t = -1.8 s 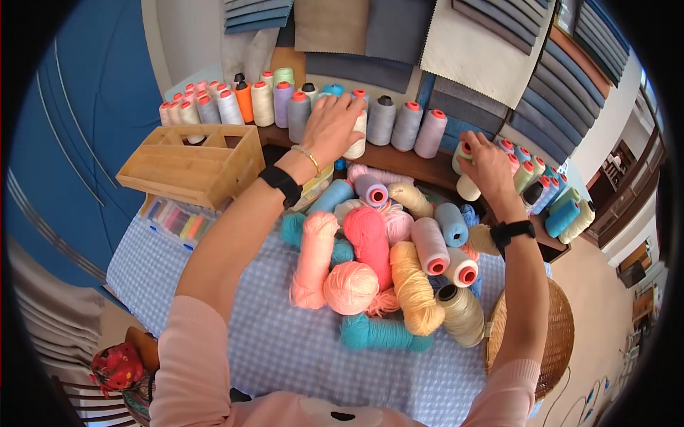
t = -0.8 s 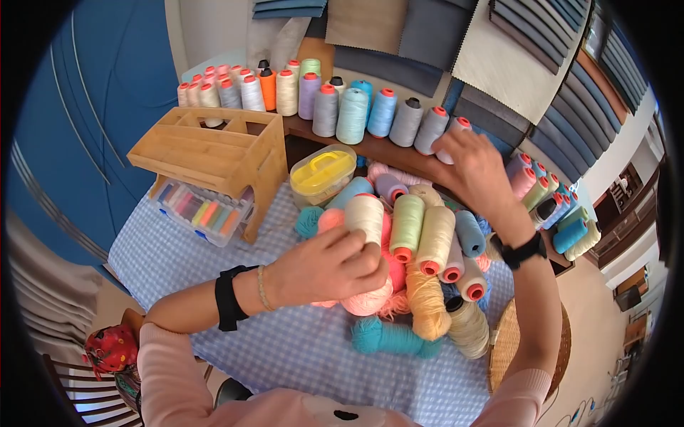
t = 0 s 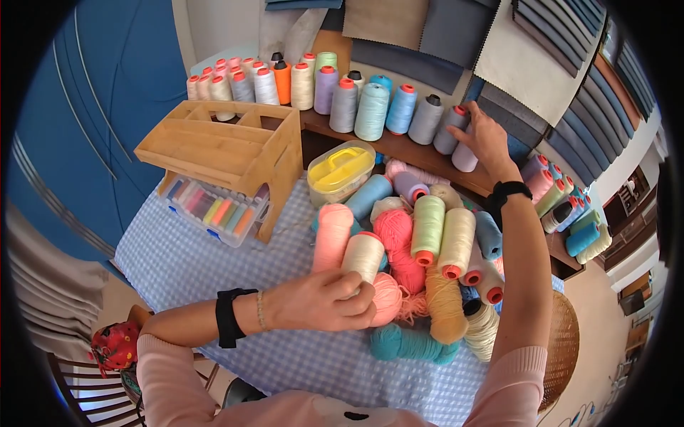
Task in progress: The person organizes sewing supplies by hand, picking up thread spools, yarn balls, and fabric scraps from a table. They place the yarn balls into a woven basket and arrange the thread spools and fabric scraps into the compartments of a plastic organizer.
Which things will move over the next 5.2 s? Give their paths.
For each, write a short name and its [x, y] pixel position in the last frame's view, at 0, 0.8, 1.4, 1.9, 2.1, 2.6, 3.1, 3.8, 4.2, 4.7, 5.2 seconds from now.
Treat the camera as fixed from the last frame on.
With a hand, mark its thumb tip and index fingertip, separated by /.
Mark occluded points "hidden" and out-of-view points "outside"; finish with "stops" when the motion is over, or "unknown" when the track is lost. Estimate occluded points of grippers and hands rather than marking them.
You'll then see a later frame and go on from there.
white thread cone: [362, 260] [340, 266] [316, 272] stops
gray thread cone: [451, 130] [408, 192] [399, 218] [362, 257] [359, 259] [364, 264] stops
pale pink thread cone: [467, 151] [459, 182] [447, 219] [437, 234] [428, 232] [420, 273] stops
clear oval box with yellow handle: [341, 173] [341, 173] [341, 173] [360, 180] [359, 181] [347, 268] [280, 325] [295, 389] [296, 393] [304, 385] [305, 361]
yellow oval tray: [341, 169] [341, 169] [341, 169] [361, 176] [361, 177] [346, 269] [270, 323] [289, 389] [293, 392] [301, 381] [299, 355]
left hand: [347, 299]/[366, 303] [331, 305]/[347, 294] [352, 191]/[342, 145] [345, 196]/[340, 147] [339, 192]/[341, 142] [348, 212]/[364, 156] [342, 233]/[353, 170] [340, 243]/[346, 151] [344, 242]/[302, 140] [343, 231]/[331, 174] [343, 224]/[336, 182]
right hand: [450, 127]/[466, 109] [421, 204]/[414, 190] [401, 268]/[394, 266] [408, 291]/[395, 286] [403, 304]/[392, 292] [398, 216]/[390, 165] [369, 235]/[356, 188] [371, 233]/[368, 194] [374, 225]/[372, 186] [379, 214]/[384, 175] [393, 230]/[399, 212]

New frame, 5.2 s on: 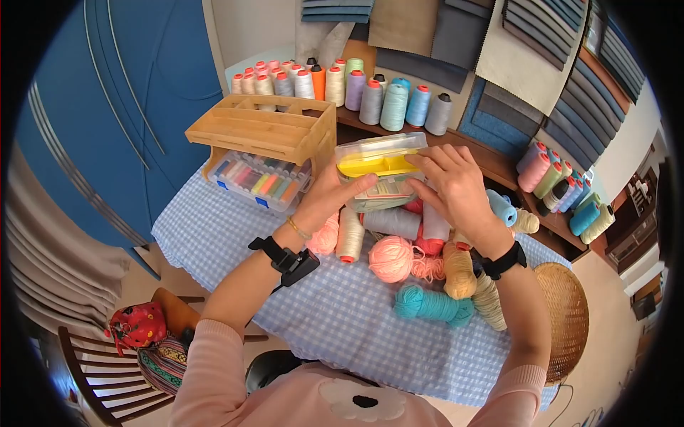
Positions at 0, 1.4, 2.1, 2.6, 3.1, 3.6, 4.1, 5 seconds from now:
clear oval box with yellow handle: [381, 174] [367, 163] [413, 166] [424, 146] [378, 129] [383, 153] [383, 156] [404, 144]
yellow oval tray: [379, 164] [412, 151] [537, 164] [547, 179] [506, 184] [422, 185] [454, 183] [498, 189]
green fabric bundle: hidden hidden hidden hidden [373, 139] [374, 171] [382, 173] [409, 133]
left hand: [377, 178]/[370, 152] [334, 135]/[355, 144] [411, 168]/[412, 156] [411, 154]/[419, 136] [358, 120]/[355, 123] [351, 133]/[378, 149] [360, 145]/[368, 138] [389, 164]/[413, 150]
right hand: [415, 181]/[419, 166] [450, 168]/[453, 159] [565, 200]/[569, 191] [574, 214]/[577, 207] [537, 210]/[542, 200] [460, 207]/[466, 196] [489, 200]/[493, 191] [526, 209]/[532, 202]

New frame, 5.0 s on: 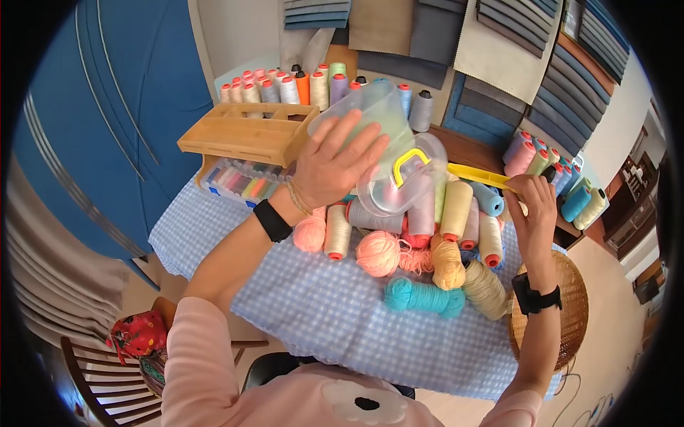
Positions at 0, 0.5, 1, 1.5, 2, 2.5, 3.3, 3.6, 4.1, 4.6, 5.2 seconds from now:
clear oval box with yellow handle: [379, 139] [364, 118] [362, 141] [354, 143] [346, 150] [340, 156] [334, 154] [331, 153] [334, 153] [337, 153] [341, 156]
yellow oval tray: [478, 176] [478, 181] [471, 188] [466, 188] [429, 169] [342, 156] stops
green fabric bundle: [390, 130] [361, 181] stops
left hand: [367, 160]/[389, 143] [346, 121]/[347, 106] [352, 131]/[348, 132] [332, 131]/[336, 145] [328, 137]/[331, 149] [319, 154]/[328, 155] [316, 171]/[327, 167] [318, 171]/[327, 168] [322, 178]/[320, 166] [326, 184]/[323, 164] [312, 187]/[316, 173]
right hand: [508, 194]/[513, 186] [507, 198]/[513, 190] [500, 202]/[503, 195] [495, 203]/[498, 196] [468, 180]/[471, 170] [372, 149]/[368, 142] [366, 152]/[362, 148] [369, 153]/[365, 152] [369, 163]/[357, 156] [372, 167]/[355, 157] [374, 159]/[365, 149]

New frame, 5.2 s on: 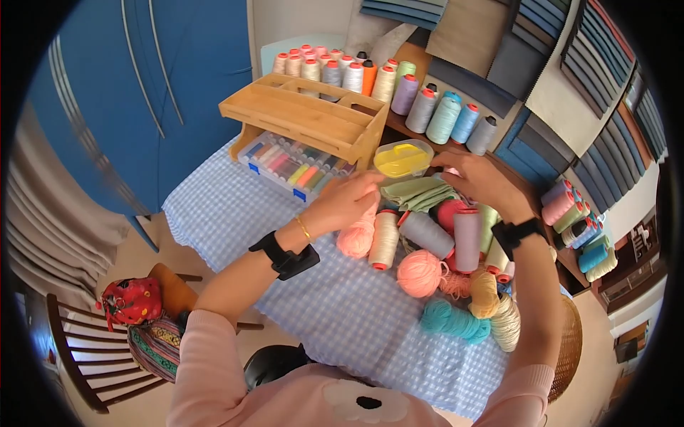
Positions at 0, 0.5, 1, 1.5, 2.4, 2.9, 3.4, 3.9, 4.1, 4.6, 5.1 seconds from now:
clear organizer case with blue latches: [294, 168] [294, 168] [296, 169] [292, 177] [276, 210] [275, 212] [274, 219] [275, 222] stops
bunch of small colored thread spools: [294, 168] [294, 168] [296, 169] [292, 177] [276, 210] [275, 212] [274, 218] [275, 222] stops
left hand: [375, 192]/[380, 176] [241, 160]/[233, 157] [252, 152]/[247, 152] [238, 164]/[235, 168] [216, 204]/[218, 196] [215, 206]/[217, 198] [213, 209]/[215, 201] [213, 224]/[214, 206] [218, 235]/[214, 209] [221, 237]/[213, 211] [228, 244]/[213, 213]
right hand: [445, 178]/[437, 165] [377, 299]/[364, 274] [323, 234]/[326, 194] [313, 242]/[321, 205] [312, 253]/[328, 227] [313, 258]/[328, 234] [311, 274]/[308, 255] [307, 291]/[316, 250] [312, 296]/[319, 250] [316, 289]/[312, 249] [294, 279]/[289, 270]

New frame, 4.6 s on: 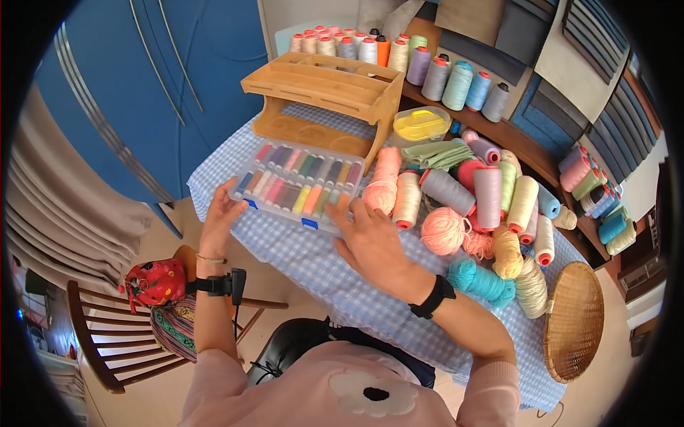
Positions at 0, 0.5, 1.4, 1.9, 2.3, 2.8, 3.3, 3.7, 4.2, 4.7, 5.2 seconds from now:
clear organizer case with blue latches: [299, 184] [299, 182] [304, 187] [302, 186] [301, 187] [296, 187] [300, 185] [300, 186] [336, 160] [468, 108] [447, 74]
bunch of small colored thread spools: [299, 184] [299, 182] [304, 187] [302, 186] [301, 187] [295, 196] [300, 185] [300, 186] [337, 161] [474, 114] [452, 72]
left hand: [246, 203]/[238, 179] [253, 208]/[238, 179] [253, 221]/[246, 216] [248, 202]/[238, 180] [246, 199]/[234, 172] [245, 184]/[247, 179] [235, 181]/[244, 174] [228, 181]/[238, 176] [222, 163]/[244, 152] [381, 70]/[385, 66] [394, 33]/[385, 28]
right hand: [341, 245]/[336, 203] [319, 235]/[314, 226] [345, 242]/[336, 215] [352, 236]/[345, 215] [346, 236]/[342, 213] [344, 203]/[344, 180] [353, 230]/[346, 204] [356, 241]/[346, 208] [424, 216]/[428, 179] [558, 129]/[549, 113] [507, 92]/[488, 96]

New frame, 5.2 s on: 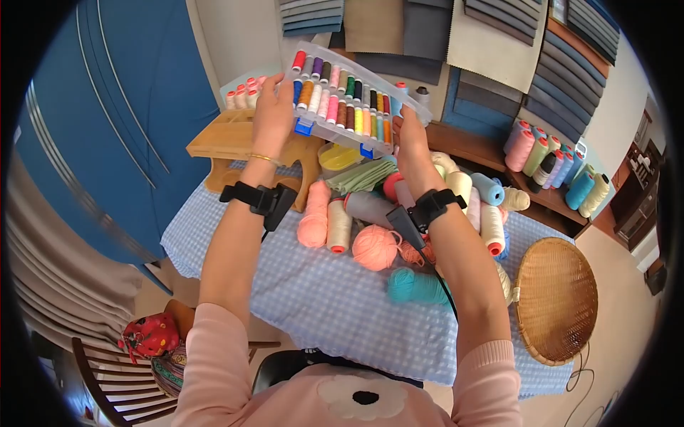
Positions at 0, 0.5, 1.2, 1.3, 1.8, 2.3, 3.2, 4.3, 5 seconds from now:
clear organizer case with blue latches: [344, 101] [401, 107] [422, 126] [422, 122] [416, 111] [414, 116] [364, 102] [224, 221] [247, 227]
bunch of small colored thread spools: [342, 99] [415, 117] [421, 158] [420, 155] [397, 175] stops
left hand: [285, 81]/[282, 76] [390, 147]/[382, 104] [403, 161]/[416, 122] [402, 157]/[415, 117] [392, 143]/[402, 102] [383, 143]/[395, 109] [325, 135]/[310, 96] [173, 249]/[180, 234] [199, 249]/[202, 241]
right hand: [406, 98]/[397, 106] [415, 119]/[382, 114] [431, 132]/[417, 127] [428, 136]/[415, 131] [394, 168]/[404, 142] [405, 179]/[423, 149] [423, 175]/[436, 126] [398, 271]/[386, 242] [478, 285]/[481, 253]

